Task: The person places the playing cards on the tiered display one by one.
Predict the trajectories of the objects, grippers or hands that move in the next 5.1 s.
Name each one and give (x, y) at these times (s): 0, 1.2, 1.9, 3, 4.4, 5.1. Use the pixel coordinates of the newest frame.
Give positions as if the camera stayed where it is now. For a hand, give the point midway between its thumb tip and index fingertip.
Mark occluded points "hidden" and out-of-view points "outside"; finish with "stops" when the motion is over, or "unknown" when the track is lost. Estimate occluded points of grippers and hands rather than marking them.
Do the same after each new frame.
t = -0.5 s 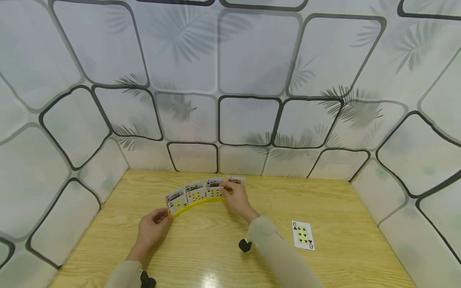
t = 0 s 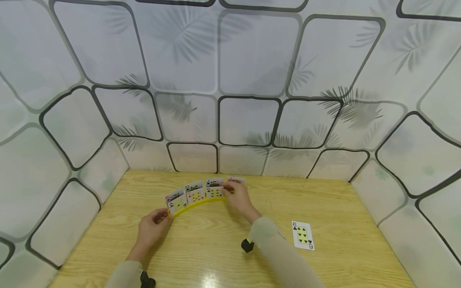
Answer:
black spades number playing card: (303, 235) (303, 235) (303, 235) (303, 235) (297, 223) (273, 211)
right hand: (221, 188) (264, 194) (291, 208) (304, 232) (300, 217) (275, 210)

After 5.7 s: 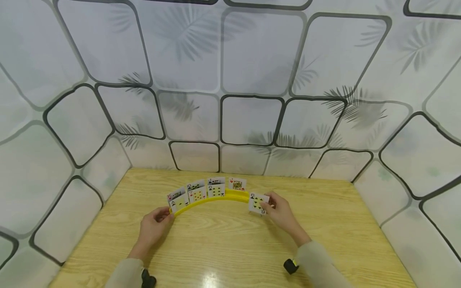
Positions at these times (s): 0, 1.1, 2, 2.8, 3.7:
black spades number playing card: (259, 204) (242, 194) (238, 193) stops
right hand: (261, 201) (244, 192) (240, 190) stops

